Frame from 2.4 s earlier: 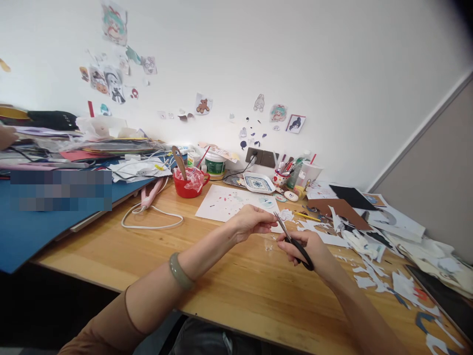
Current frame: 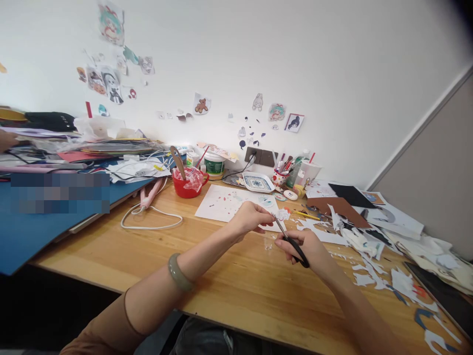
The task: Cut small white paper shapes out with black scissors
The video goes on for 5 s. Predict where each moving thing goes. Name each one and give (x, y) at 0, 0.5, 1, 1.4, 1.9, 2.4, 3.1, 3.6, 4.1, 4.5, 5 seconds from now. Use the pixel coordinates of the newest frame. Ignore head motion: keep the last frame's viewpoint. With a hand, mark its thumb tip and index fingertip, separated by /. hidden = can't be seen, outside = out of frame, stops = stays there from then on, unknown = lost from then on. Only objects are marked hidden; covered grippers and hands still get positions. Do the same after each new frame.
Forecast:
black-handled scissors: (290, 241) (291, 240) (291, 239) (292, 238) (291, 237) (291, 237) (286, 249) stops
small white paper piece with red marks: (281, 215) (281, 215) (282, 216) (283, 216) (283, 215) (284, 214) (272, 224) stops
right hand: (275, 240)/(278, 248) (276, 240)/(277, 247) (277, 239)/(277, 244) (277, 239)/(278, 246) (277, 239)/(277, 244) (278, 237)/(282, 247) (272, 253)/(273, 257) stops

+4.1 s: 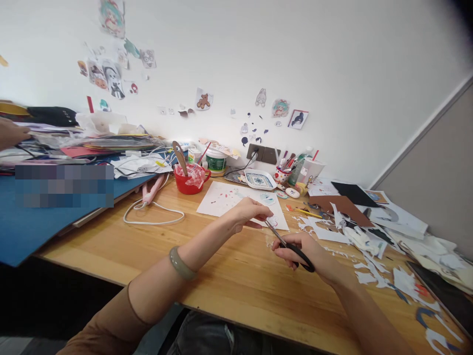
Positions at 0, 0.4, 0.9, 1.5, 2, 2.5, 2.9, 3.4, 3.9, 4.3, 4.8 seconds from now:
black-handled scissors: (289, 247) (289, 246) (289, 245) (291, 243) (291, 243) (293, 242) (295, 239) (300, 237) stops
small white paper piece with red marks: (271, 222) (271, 221) (272, 219) (274, 217) (274, 217) (274, 213) (277, 209) (284, 213) stops
left hand: (275, 215)/(270, 214) (276, 214)/(272, 215) (275, 213)/(273, 215) (275, 211)/(275, 212) (275, 211)/(275, 213) (275, 206)/(274, 208) (277, 203)/(274, 206) (285, 212)/(275, 211) (283, 215)/(276, 215) stops
right hand: (276, 250)/(276, 256) (276, 249)/(275, 254) (276, 248)/(276, 254) (277, 246)/(275, 251) (277, 245)/(275, 251) (279, 244)/(277, 249) (281, 239)/(279, 245) (289, 235)/(285, 245) (286, 238)/(282, 244) (287, 237)/(282, 242) (288, 234)/(280, 237)

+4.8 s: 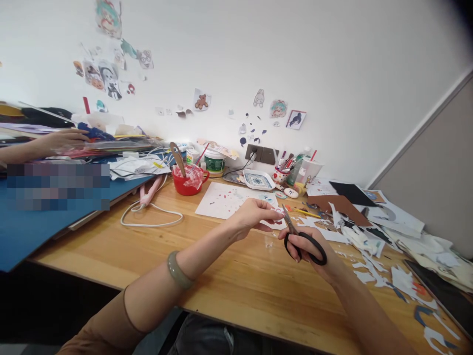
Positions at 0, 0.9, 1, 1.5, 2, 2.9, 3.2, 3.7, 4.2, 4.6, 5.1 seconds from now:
small white paper piece with red marks: (283, 213) (282, 213) (282, 213) (280, 212) (280, 211) (278, 206) stops
left hand: (285, 216)/(277, 217) (285, 214)/(276, 216) (285, 213)/(276, 217) (283, 212)/(277, 214) (282, 213)/(276, 213) (279, 208)/(274, 210) (278, 206)/(275, 208) (277, 203)/(276, 207) (276, 200)/(274, 206) (282, 212)/(278, 216) (281, 210)/(277, 214)
right hand: (287, 235)/(279, 238) (286, 235)/(285, 243) (286, 235)/(286, 243) (286, 235)/(287, 244) (285, 235)/(289, 246) (285, 236)/(286, 246) (285, 238)/(286, 248) (284, 239)/(285, 248) (283, 238)/(284, 247) (281, 236)/(284, 242) (279, 238)/(282, 240)

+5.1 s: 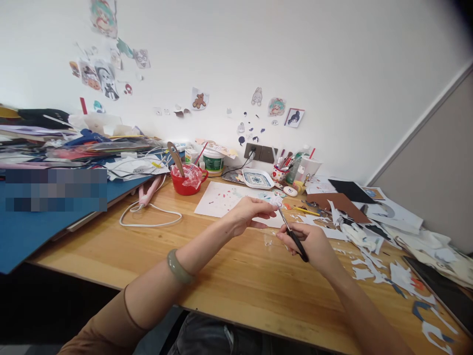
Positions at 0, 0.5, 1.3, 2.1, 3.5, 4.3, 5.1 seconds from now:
black-handled scissors: (293, 236) (292, 236) (300, 228) (299, 229) (299, 230) (290, 237) (293, 236)
small white paper piece with red marks: (276, 202) (276, 202) (286, 195) (285, 196) (285, 196) (275, 201) (276, 204)
left hand: (279, 208)/(276, 212) (278, 210)/(274, 213) (252, 217)/(253, 218) (242, 212)/(246, 212) (244, 210)/(245, 213) (275, 204)/(271, 203) (278, 208)/(272, 207)
right hand: (278, 236)/(282, 238) (276, 237)/(281, 238) (285, 227)/(288, 231) (285, 227)/(288, 231) (285, 228)/(287, 232) (277, 237)/(280, 241) (278, 235)/(279, 237)

